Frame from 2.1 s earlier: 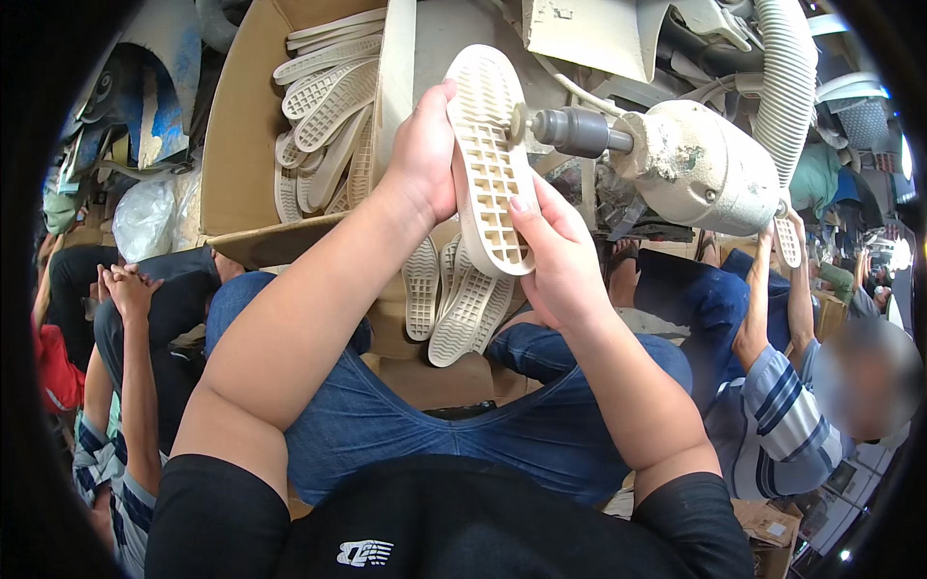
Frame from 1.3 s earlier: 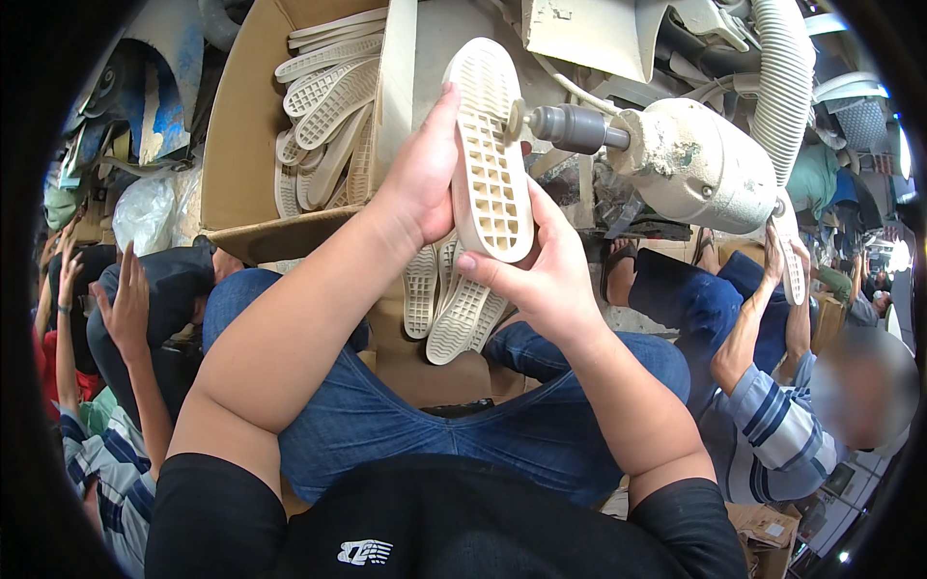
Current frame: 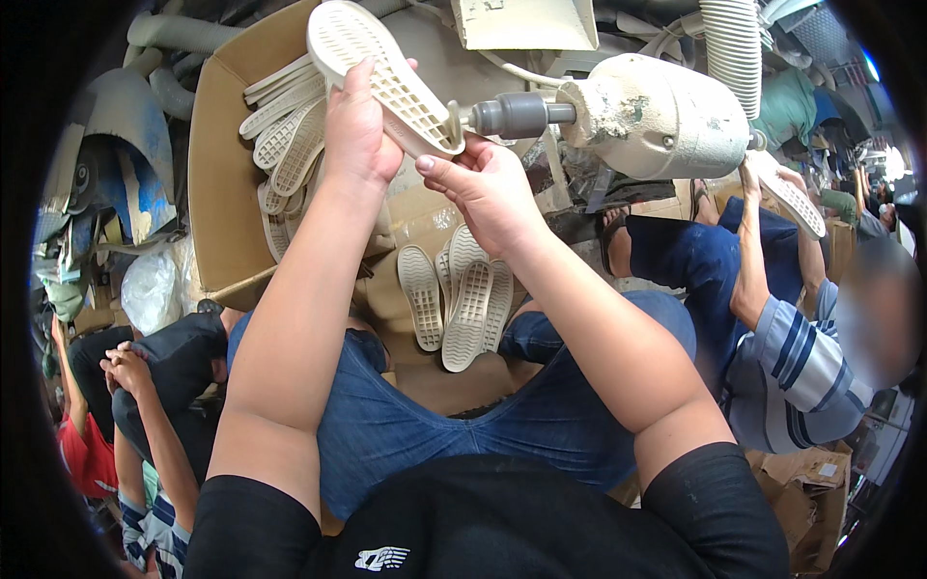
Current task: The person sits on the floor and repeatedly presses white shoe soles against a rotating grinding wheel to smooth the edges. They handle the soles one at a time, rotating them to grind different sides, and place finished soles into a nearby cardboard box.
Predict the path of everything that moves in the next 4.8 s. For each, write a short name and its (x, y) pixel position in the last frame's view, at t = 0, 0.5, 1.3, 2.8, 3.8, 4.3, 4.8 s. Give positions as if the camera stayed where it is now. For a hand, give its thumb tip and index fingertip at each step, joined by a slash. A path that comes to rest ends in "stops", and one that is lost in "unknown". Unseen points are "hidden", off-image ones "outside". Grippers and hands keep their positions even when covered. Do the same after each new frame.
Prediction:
white shoe sole: (384, 81) (329, 99) (468, 254) (451, 244) (399, 223) (405, 245) (397, 244)
left hand: (364, 59)/(377, 49) (352, 94)/(335, 59) (459, 253)/(446, 242) (416, 142)/(442, 138) (367, 148)/(396, 146) (380, 171)/(412, 177) (373, 178)/(401, 183)
right hand: (420, 164)/(425, 138) (441, 162)/(426, 139) (468, 165)/(447, 180) (451, 218)/(435, 171) (414, 208)/(406, 208) (423, 250)/(438, 254) (590, 539)/(507, 554)

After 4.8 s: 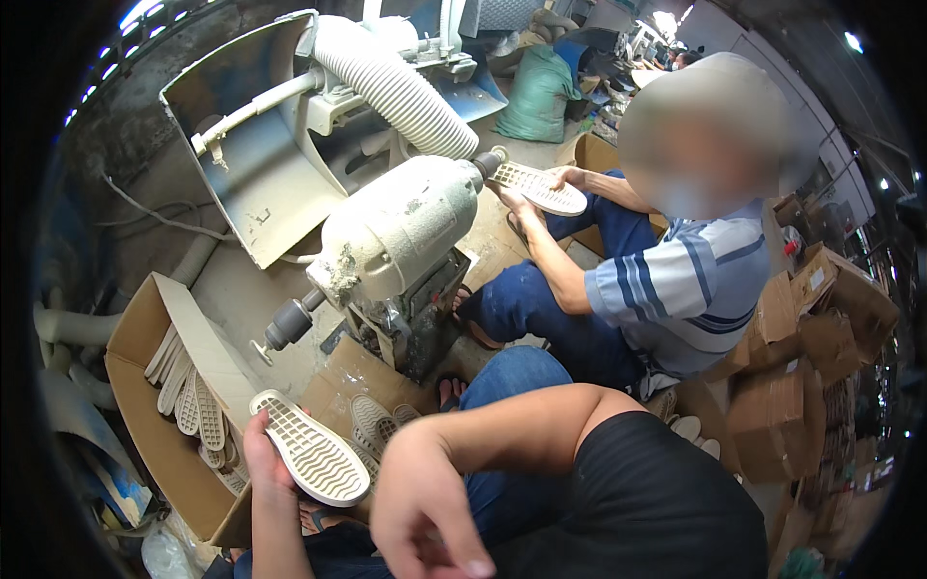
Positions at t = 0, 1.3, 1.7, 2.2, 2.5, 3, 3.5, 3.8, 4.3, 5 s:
white shoe sole: (309, 449) (314, 442) (317, 426) (304, 427) (296, 406) (291, 406) (277, 389) (257, 368) (270, 387) (233, 357)
left hand: (261, 412)/(282, 404) (255, 398)/(287, 381) (262, 383)/(294, 366) (248, 383)/(279, 364) (241, 366)/(270, 347) (247, 367)/(271, 349) (241, 364)/(269, 343) (226, 346)/(250, 328) (239, 366)/(265, 349) (205, 344)/(225, 329)
right hand: (488, 577)/outside (323, 452)/(314, 415) (314, 423)/(306, 407) (302, 437)/(286, 396) (292, 415)/(278, 385) (302, 448)/(295, 407) (288, 439)/(277, 383) (274, 403)/(267, 380) (294, 450)/(284, 397) (272, 407)/(266, 383)

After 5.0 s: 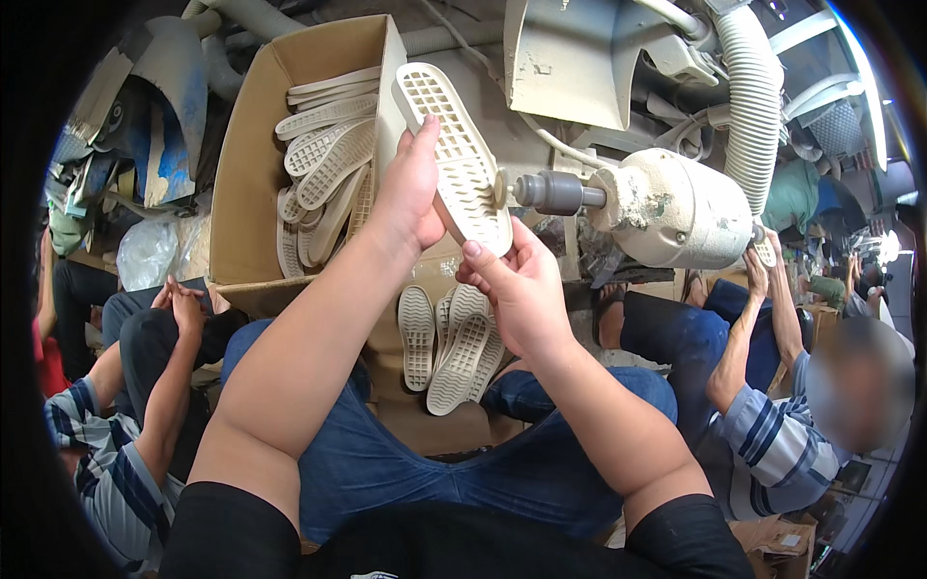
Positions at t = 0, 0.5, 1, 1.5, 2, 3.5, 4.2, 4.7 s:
white shoe sole: (455, 159) (453, 178) (443, 146) (404, 136) (369, 193) (459, 338) (463, 335) (449, 345)
left hand: (428, 119)/(455, 125) (429, 135)/(445, 141) (428, 116)/(435, 113) (405, 112)/(414, 105) (418, 181)/(390, 138) (386, 232)/(402, 220) (346, 225)/(338, 207) (336, 229)/(335, 220)
right hand: (468, 243)/(472, 213) (472, 256)/(472, 235) (480, 230)/(480, 208) (479, 213)/(477, 196) (495, 218)/(484, 200) (486, 336)/(492, 323) (451, 345)/(446, 332) (459, 335)/(451, 324)

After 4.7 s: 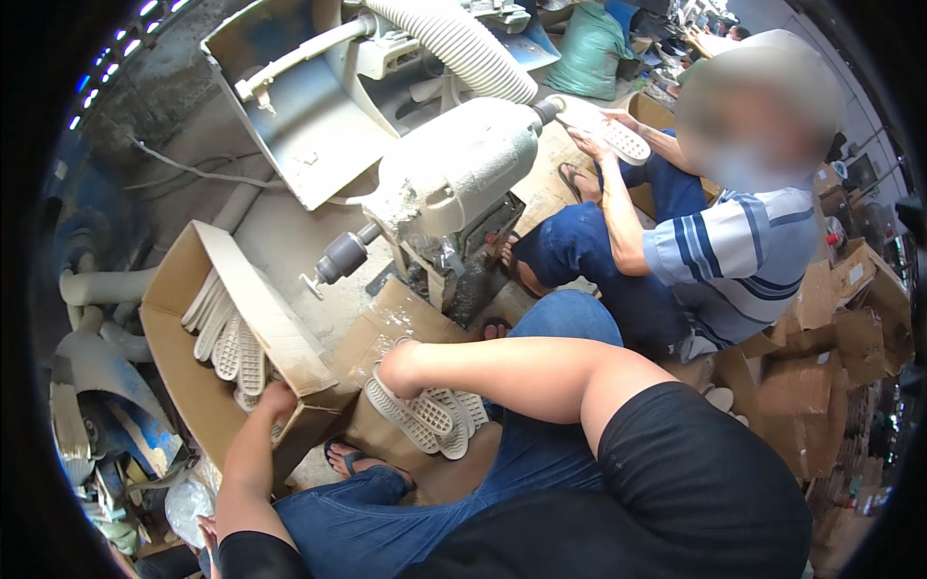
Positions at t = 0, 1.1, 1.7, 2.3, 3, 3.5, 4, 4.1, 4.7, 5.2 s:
white shoe sole: hidden hidden (295, 364) (250, 358) (341, 352) (332, 341) (320, 298) (312, 293) (320, 308) (304, 293)
left hand: (294, 387)/(289, 381) (314, 376)/(307, 371) (321, 375)/(296, 371) (245, 354)/(241, 354) (282, 333)/(316, 305) (278, 314)/(311, 289) (270, 281)/(299, 263) (266, 279)/(296, 259) (280, 293)/(318, 272) (265, 278)/(304, 258)
right hand: (415, 387)/(407, 384) (419, 384)/(404, 358) (429, 384)/(417, 364) (401, 394)/(390, 370) (354, 376)/(340, 355) (342, 368)/(328, 340) (335, 318)/(328, 307) (333, 316)/(331, 307) (339, 379)/(332, 320) (320, 354)/(318, 318)

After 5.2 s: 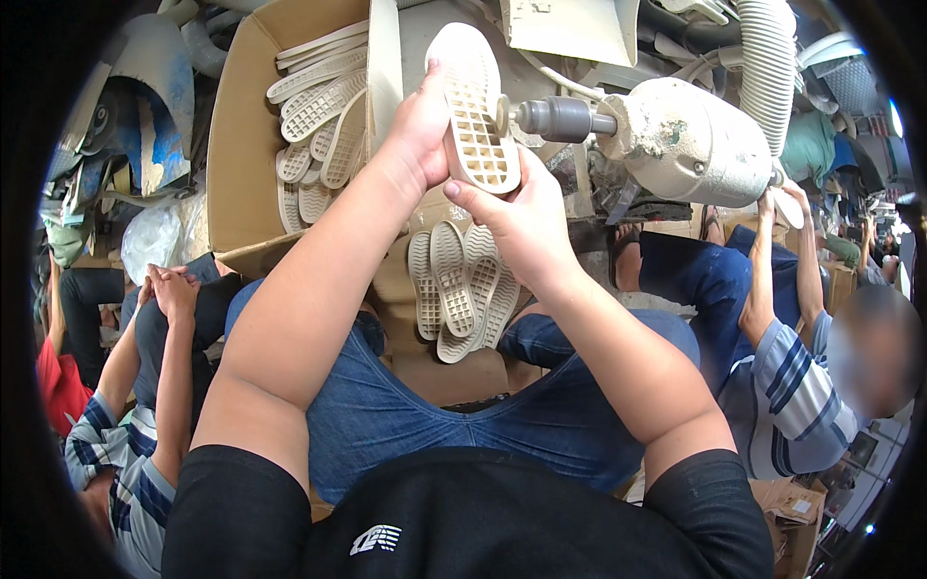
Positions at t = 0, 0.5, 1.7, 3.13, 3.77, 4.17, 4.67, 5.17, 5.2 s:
white shoe sole: (472, 110) (463, 91) (379, 101) (484, 203) (481, 261) (487, 244) (483, 222) (479, 186) (481, 192)
left hand: (434, 63)/(487, 79) (433, 49)/(468, 62) (408, 99)/(404, 67) (529, 238)/(449, 148) (443, 162)/(487, 171) (460, 140)/(502, 152) (452, 122)/(488, 133) (450, 101)/(485, 111) (450, 106)/(488, 115)
right hand: (452, 186)/(474, 148) (448, 159)/(471, 138) (492, 151)/(481, 143) (497, 155)/(470, 157) (487, 221)/(470, 190) (492, 225)/(487, 168) (488, 202)/(483, 155) (489, 200)/(482, 168) (490, 206)/(486, 172)

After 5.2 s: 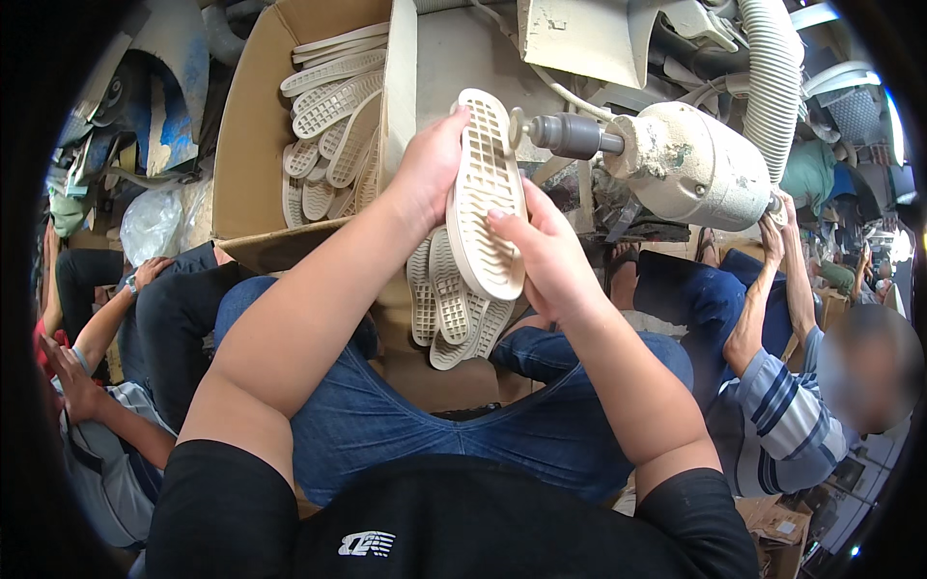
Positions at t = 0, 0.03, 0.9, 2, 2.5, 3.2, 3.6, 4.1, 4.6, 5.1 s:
white shoe sole: (485, 195) (487, 201) (492, 147) (486, 100) (465, 83) (415, 59) (406, 138) (480, 228) (492, 204) (512, 231)
left hand: (462, 109)/(496, 122) (462, 114)/(498, 126) (467, 79)/(493, 90) (466, 57)/(484, 61) (457, 51)/(465, 42) (446, 65)/(440, 23) (487, 145)/(438, 69) (535, 238)/(474, 175) (516, 202)/(490, 160) (510, 264)/(498, 186)
right hand: (494, 209)/(490, 177) (495, 215)/(493, 181) (501, 172)/(498, 143) (488, 175)/(496, 140) (491, 163)/(495, 144) (502, 151)/(491, 138) (525, 154)/(506, 134) (534, 156)/(500, 145) (534, 162)/(503, 145) (513, 208)/(499, 214)

